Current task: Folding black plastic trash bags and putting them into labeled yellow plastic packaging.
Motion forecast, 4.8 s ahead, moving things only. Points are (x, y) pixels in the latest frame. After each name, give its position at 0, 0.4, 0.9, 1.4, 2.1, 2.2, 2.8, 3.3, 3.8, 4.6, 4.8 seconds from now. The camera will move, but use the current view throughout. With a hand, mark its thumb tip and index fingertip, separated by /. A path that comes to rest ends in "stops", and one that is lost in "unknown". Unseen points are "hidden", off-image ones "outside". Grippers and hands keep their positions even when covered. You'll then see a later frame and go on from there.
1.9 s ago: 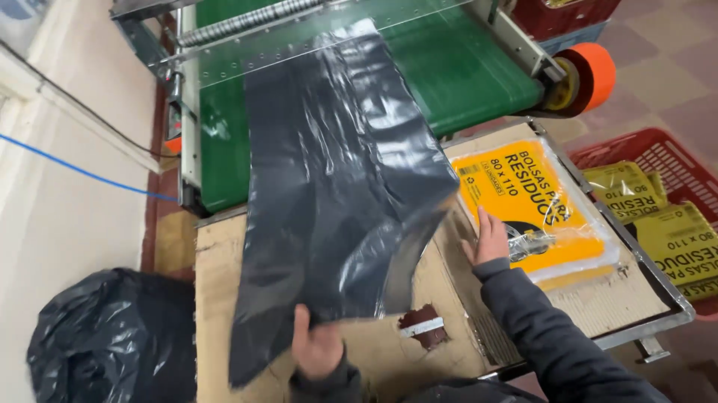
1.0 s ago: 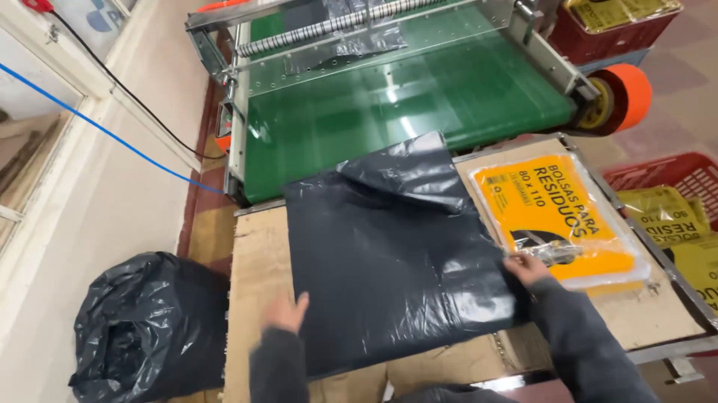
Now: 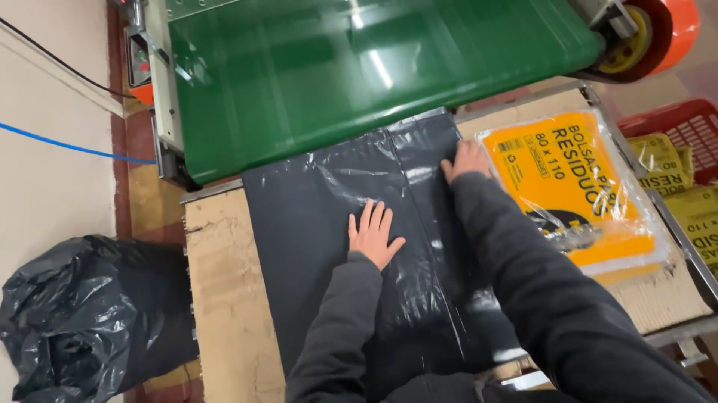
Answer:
black plastic trash bag: (376, 257) (393, 243) (395, 285) (388, 273) (402, 310) (397, 310) (418, 333) (457, 294) (520, 352) (538, 358) (552, 357)
yellow printed plastic package: (567, 190) (567, 190) (567, 190) (567, 190) (567, 190) (567, 190) (567, 190) (567, 190) (567, 190) (580, 196) (582, 187)
left hand: (400, 241)/(387, 213) (337, 196)/(339, 182) (261, 242)/(247, 239) (254, 260)/(250, 258) (402, 309)/(384, 277) (374, 323)/(346, 290) outside (403, 291)/(391, 290) (527, 318)/(524, 304) (588, 252)/(583, 248) (587, 235)/(585, 232)
right hand: (442, 164)/(460, 143) (449, 137)/(451, 131) (497, 178)/(485, 178) (514, 181)/(519, 179) (412, 287)/(414, 255) (437, 276)/(446, 244) (413, 396)/(399, 373) (474, 349)/(470, 352) (536, 321)/(554, 273) (557, 369)/(547, 349) (585, 367)/(575, 345)

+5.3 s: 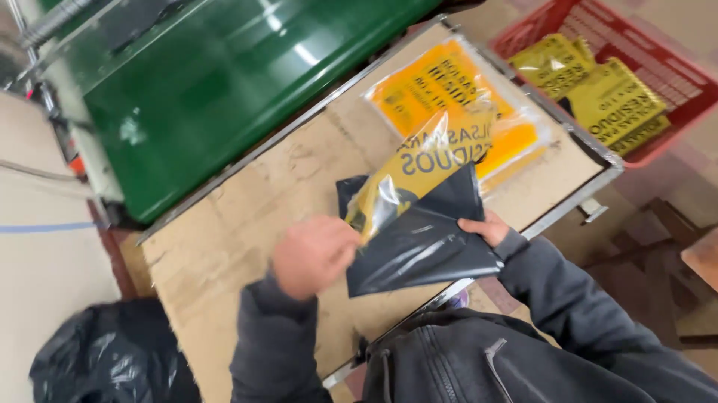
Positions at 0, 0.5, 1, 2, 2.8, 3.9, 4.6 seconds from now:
black plastic trash bag: (424, 237) (383, 130) (435, 248) (394, 282) (331, 282) (339, 313) hidden
yellow printed plastic package: (409, 174) (340, 201) (301, 197) (300, 205) (300, 198) (320, 280) (543, 57)
left hand: (351, 246)/(355, 240) (318, 283)/(320, 274) (319, 257)/(317, 255) (293, 264)/(286, 264) (270, 285)/(265, 276) (320, 377)/(327, 361) (343, 236)/(344, 224)
right hand: (461, 222)/(451, 212) (390, 163)/(399, 155) (481, 254)/(478, 251) (434, 283)/(429, 275) (387, 287)/(388, 293) (396, 303)/(398, 298) (641, 68)/(659, 58)

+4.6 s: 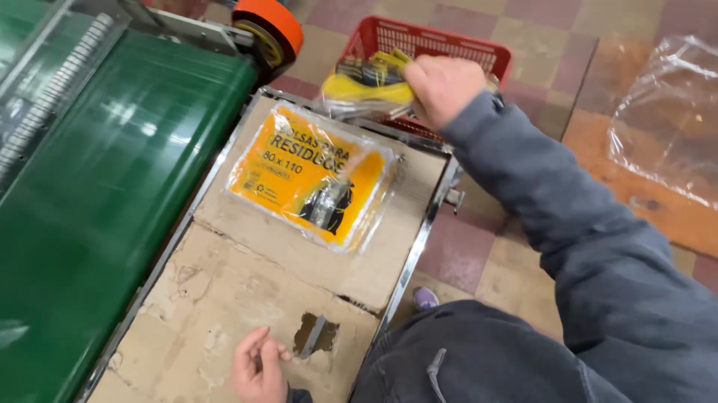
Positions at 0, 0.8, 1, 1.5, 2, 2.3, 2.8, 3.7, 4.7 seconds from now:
yellow printed plastic package: (368, 90) (457, 89) stops
black plastic trash bag: hidden outside outside (81, 302) outside (190, 381) (202, 362) (181, 379) (196, 353)
left hand: (268, 342)/(262, 330) (209, 297)/(217, 296) (174, 300)/(187, 285) (177, 382)/(178, 364) unknown
right hand: (409, 92)/(413, 82) (334, 308)/(341, 301) (338, 311)/(351, 301) (338, 289)/(343, 279) (354, 302)/(343, 304) (321, 228)/(325, 230) (357, 248)/(366, 239) (264, 311)/(242, 298) (265, 218)/(255, 215)

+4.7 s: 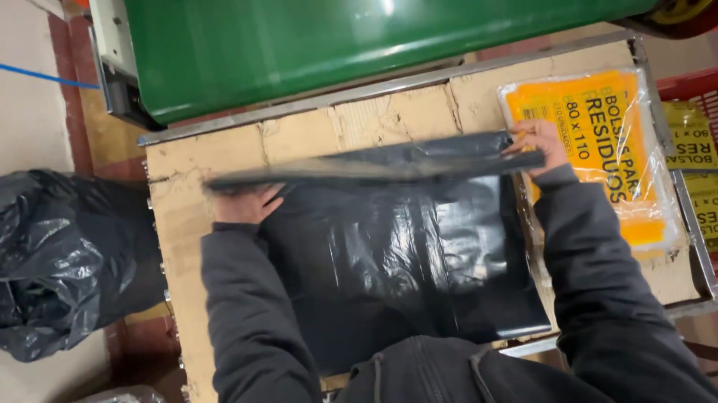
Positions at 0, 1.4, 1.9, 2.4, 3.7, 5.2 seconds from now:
black plastic trash bag: (398, 246) (387, 330) (394, 366) (449, 363) outside (615, 262)
yellow printed plastic package: (595, 157) (595, 157) (595, 157) (595, 157) (598, 187) (340, 217)
left hand: (212, 174)/(265, 170) (388, 295)/(378, 268) (313, 368)/(303, 336) (366, 292)/(366, 309) (592, 265)/(594, 253) (362, 313)/(361, 301)
right hand: (505, 161)/(507, 150) (413, 283)/(412, 256) (400, 324)/(400, 287) (412, 338)/(401, 329) (527, 357)/(523, 341) (615, 301)/(635, 283)

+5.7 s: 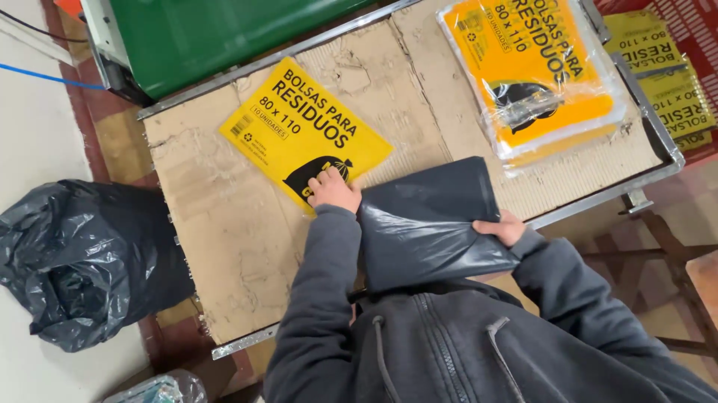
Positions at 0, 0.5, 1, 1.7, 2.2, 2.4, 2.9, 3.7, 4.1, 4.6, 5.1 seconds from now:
black plastic trash bag: (432, 224) (363, 212) (358, 216) (385, 228) hidden hidden hidden hidden hidden hidden hidden
yellow printed plastic package: (305, 134) (287, 145) (288, 144) (362, 190) (389, 158) (390, 188) outside (687, 105) stops
black plastic trash bag: outside outside outside outside outside outside outside outside outside outside (312, 164)
left hand: (351, 186)/(334, 177) (305, 221)/(295, 212) (299, 231)/(285, 214) (345, 276)/(346, 251) (414, 247)/(419, 238) (428, 267)/(432, 254) (404, 221)/(410, 215) (338, 98)/(341, 104) (289, 57)/(300, 60) (276, 107)/(292, 103) (214, 355)/(207, 333)
right hand: (477, 224)/(470, 215) (425, 236)/(417, 236) (364, 142)/(366, 144) (439, 214)/(441, 214) (426, 210)/(412, 234) (416, 205)/(405, 202) outside (444, 168)/(448, 163) (439, 164)/(448, 165) (444, 151)/(449, 147) (497, 191)/(499, 185)

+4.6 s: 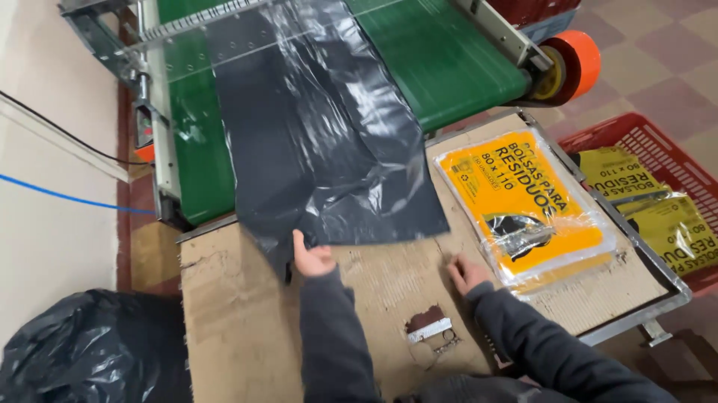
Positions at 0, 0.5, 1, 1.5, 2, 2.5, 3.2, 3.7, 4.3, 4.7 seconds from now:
black plastic trash bag: (320, 134) (333, 316) (345, 260) (346, 262) (353, 275) (372, 273) (375, 299) (354, 300) (369, 327) (409, 325)
left hand: (296, 233)/(310, 228) outside (267, 277)/(239, 263) (266, 387)/(261, 395) (355, 291)/(334, 271) (337, 235)/(335, 225) (259, 278)/(243, 266) (246, 348)/(241, 346) (383, 321)/(361, 292) outside/(333, 378)
right hand: (447, 268)/(451, 264) (497, 311)/(499, 305) (466, 215)/(474, 205) (495, 279)/(501, 281) (433, 227)/(445, 205) (411, 161)/(420, 159) (446, 194)/(437, 185) (481, 224)/(479, 222) (379, 297)/(380, 263) (408, 369)/(393, 327)

